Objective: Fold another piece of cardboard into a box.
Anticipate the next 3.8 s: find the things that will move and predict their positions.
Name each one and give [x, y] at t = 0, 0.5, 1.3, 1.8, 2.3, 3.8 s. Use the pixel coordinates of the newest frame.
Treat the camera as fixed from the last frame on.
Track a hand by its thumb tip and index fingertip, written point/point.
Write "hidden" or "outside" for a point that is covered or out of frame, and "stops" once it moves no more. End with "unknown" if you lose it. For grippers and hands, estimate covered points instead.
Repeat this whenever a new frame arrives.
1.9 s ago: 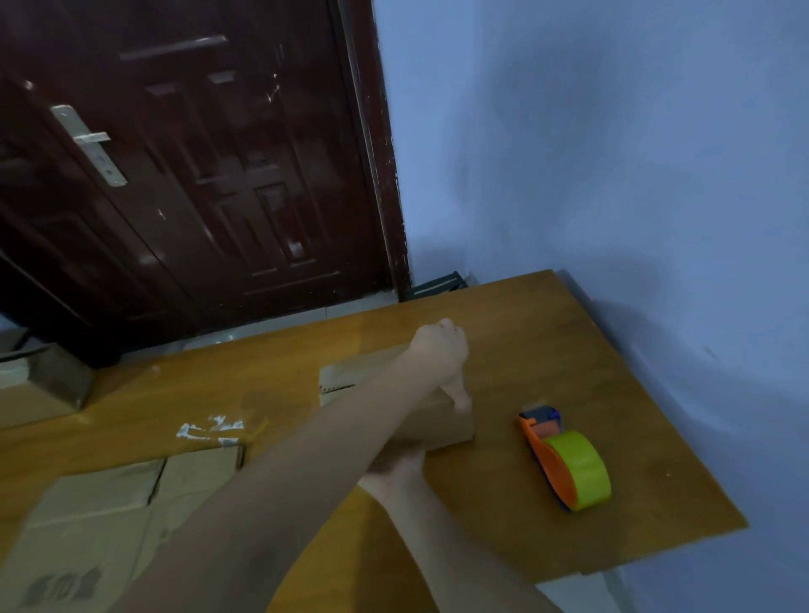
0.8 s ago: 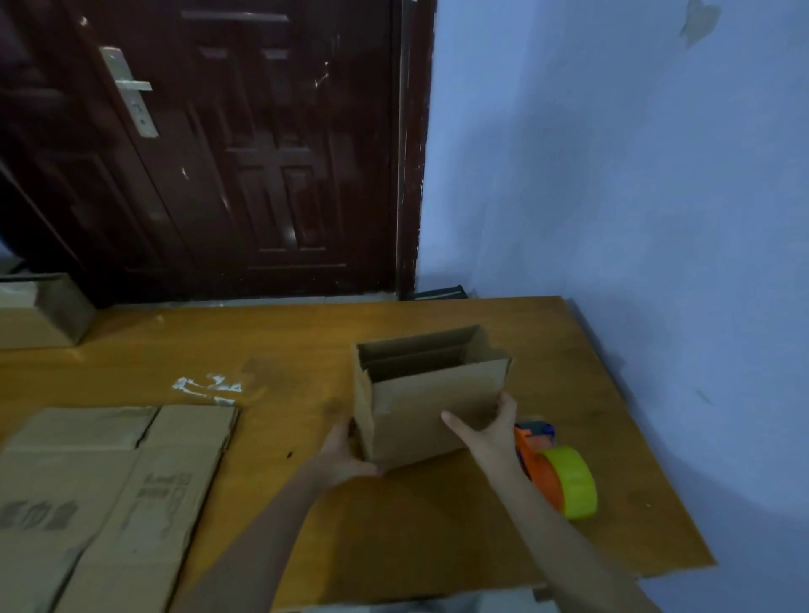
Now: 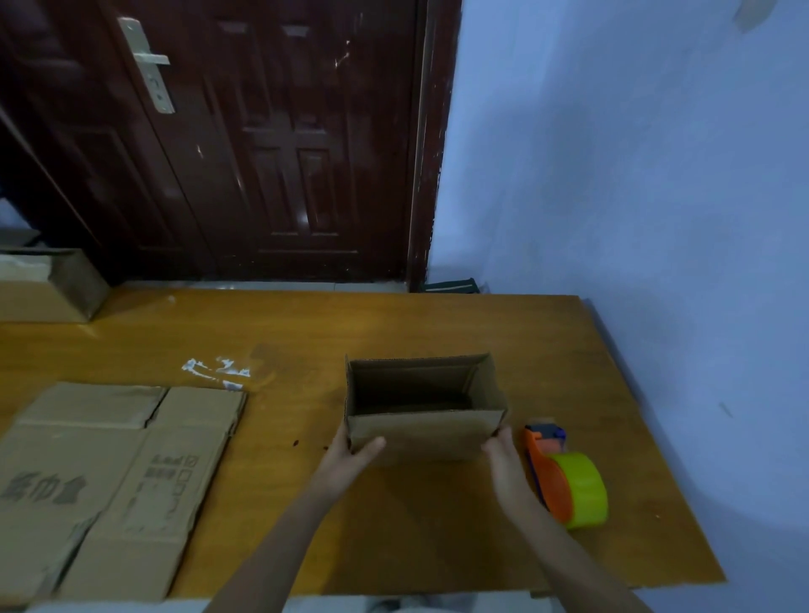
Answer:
left hand: [385, 441]/[366, 417] [344, 386]/[350, 398] [382, 408]/[362, 352] [391, 417]/[378, 356] [374, 421]/[383, 379] [380, 411]/[365, 350]
right hand: [473, 441]/[485, 421] [495, 385]/[494, 391] [469, 407]/[473, 361] [463, 400]/[474, 346] [488, 431]/[469, 390] [467, 417]/[469, 356]

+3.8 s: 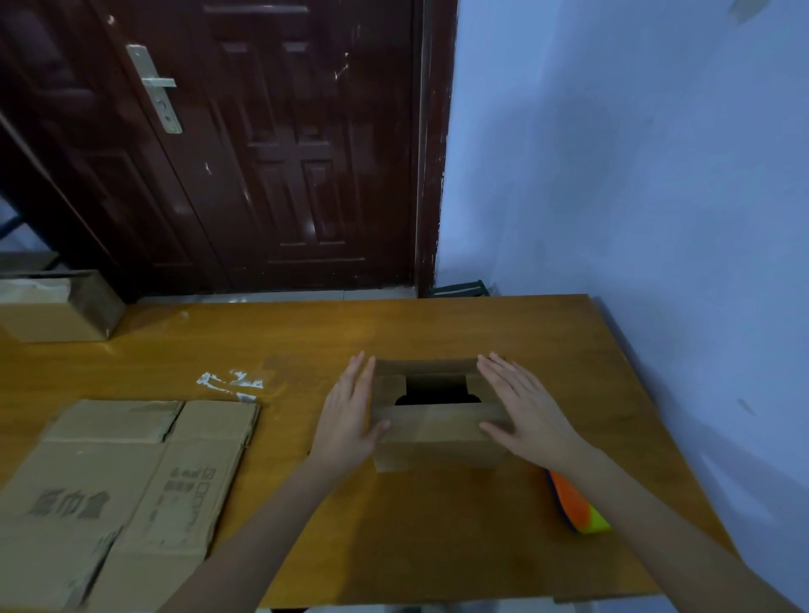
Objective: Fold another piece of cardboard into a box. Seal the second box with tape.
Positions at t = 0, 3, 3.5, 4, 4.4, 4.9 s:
small brown cardboard box: [437, 416] [459, 432] [457, 417] [454, 404] [454, 406] [454, 416]
orange and blue tape dispenser with yellow tape roll: [576, 503] hidden hidden [522, 368] [517, 369] [502, 374]
left hand: [390, 418]/[373, 358] [424, 396]/[404, 396] unknown

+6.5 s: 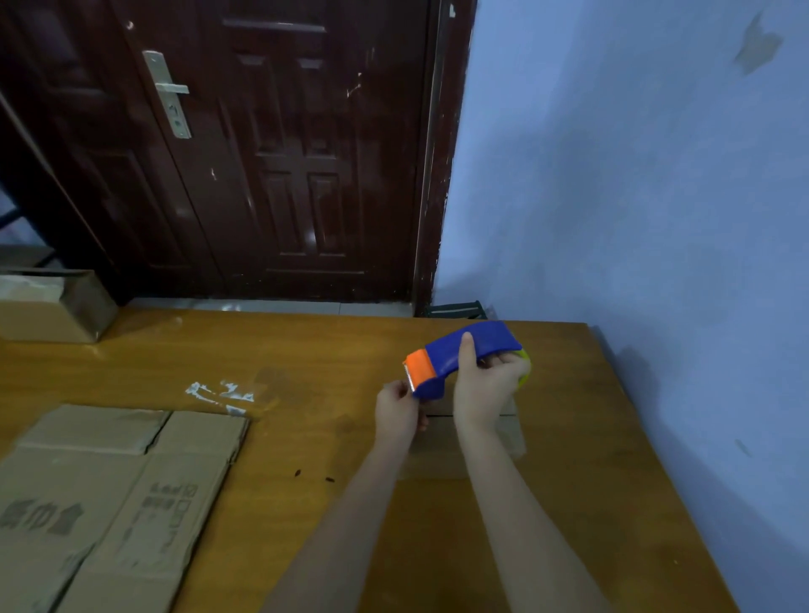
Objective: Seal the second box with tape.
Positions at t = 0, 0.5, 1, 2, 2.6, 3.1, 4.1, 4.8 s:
orange and blue tape dispenser with yellow tape roll: [466, 358] [456, 360] [466, 366] [527, 337] [497, 385] [475, 386] [468, 382] [460, 373]
left hand: [415, 390]/[423, 396] [406, 377]/[412, 390] [410, 383]/[417, 395] [398, 375]/[403, 393] [383, 380]/[387, 401] [355, 396]/[362, 408] [358, 381]/[349, 405] [376, 404]/[376, 431]
right hand: [469, 337]/[493, 345] [437, 355]/[465, 334] [442, 352]/[479, 340] [500, 326]/[540, 306] [461, 381]/[498, 356] [436, 388]/[469, 361] [423, 393]/[438, 371] [415, 396]/[426, 367]

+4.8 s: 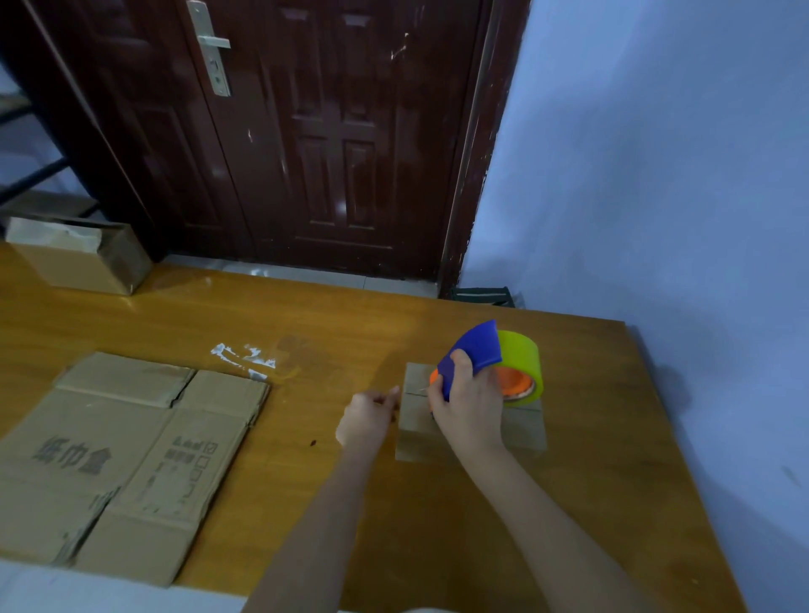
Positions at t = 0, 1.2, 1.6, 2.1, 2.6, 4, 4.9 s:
small brown cardboard box: [465, 417] [465, 423] [468, 426] [471, 429] [495, 427] [506, 435] [467, 430]
orange and blue tape dispenser with yellow tape roll: [488, 364] [493, 369] [496, 373] [500, 373] [529, 377] [595, 390] [538, 387]
left hand: [397, 385]/[394, 412] [437, 411]/[429, 374] [460, 433]/[428, 374] [465, 431]/[427, 374] [477, 434]/[432, 377] [490, 445]/[445, 385] [469, 452]/[446, 393]
right hand: [438, 382]/[453, 354] [441, 379]/[459, 355] [446, 376]/[470, 355] [452, 378]/[477, 354] [489, 372]/[521, 353] [538, 390]/[567, 366] [481, 395]/[504, 372]

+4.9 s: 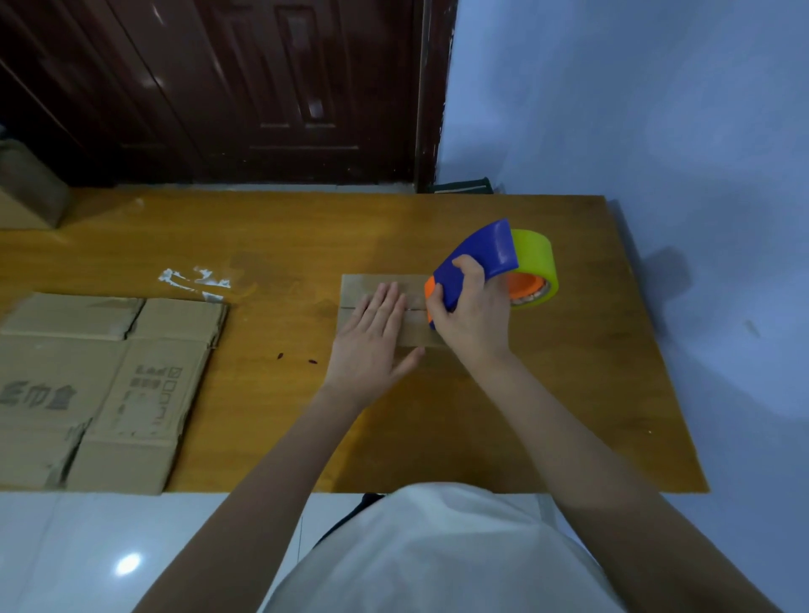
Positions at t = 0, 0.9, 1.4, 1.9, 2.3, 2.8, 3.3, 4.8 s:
orange and blue tape dispenser with yellow tape roll: [493, 269] [504, 270] [519, 287] [578, 287] [588, 280] [577, 296] [575, 288] [570, 270]
left hand: [427, 344]/[402, 288] [454, 348]/[415, 285] [454, 355]/[419, 292] [450, 349]/[428, 289] [447, 353]/[414, 292] [451, 351]/[442, 291] [432, 351]/[428, 293] [429, 353]/[426, 295]
right hand: [436, 285]/[455, 257] [458, 270]/[496, 241] [491, 272]/[536, 253] [536, 284]/[579, 258] [544, 276]/[594, 253] [529, 295]/[567, 270] [544, 273]/[599, 259] [515, 279]/[555, 244]

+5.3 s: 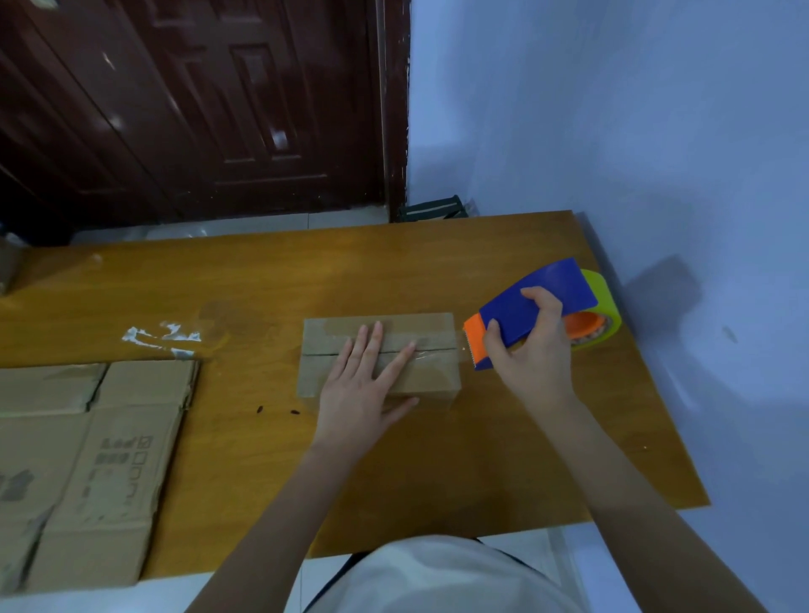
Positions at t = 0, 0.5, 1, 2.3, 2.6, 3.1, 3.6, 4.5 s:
small brown cardboard box: [379, 360] [378, 361] [377, 361] [375, 362] [376, 361] [374, 359] [371, 346] [381, 366]
orange and blue tape dispenser with yellow tape roll: [544, 312] [533, 320] [528, 316] [545, 374] [545, 386] [529, 381] [519, 379] [513, 407]
left hand: [415, 397]/[407, 336] [420, 393]/[415, 333] [452, 392]/[436, 326] [463, 383]/[455, 351] [462, 386]/[458, 336] [489, 374]/[461, 315] [509, 399]/[507, 313] [508, 381]/[488, 378]
right hand: [490, 322]/[519, 290] [484, 326]/[513, 298] [480, 314]/[509, 284] [525, 331]/[558, 312] [527, 337]/[563, 337] [534, 335]/[552, 344] [526, 332]/[549, 345] [505, 427]/[516, 358]

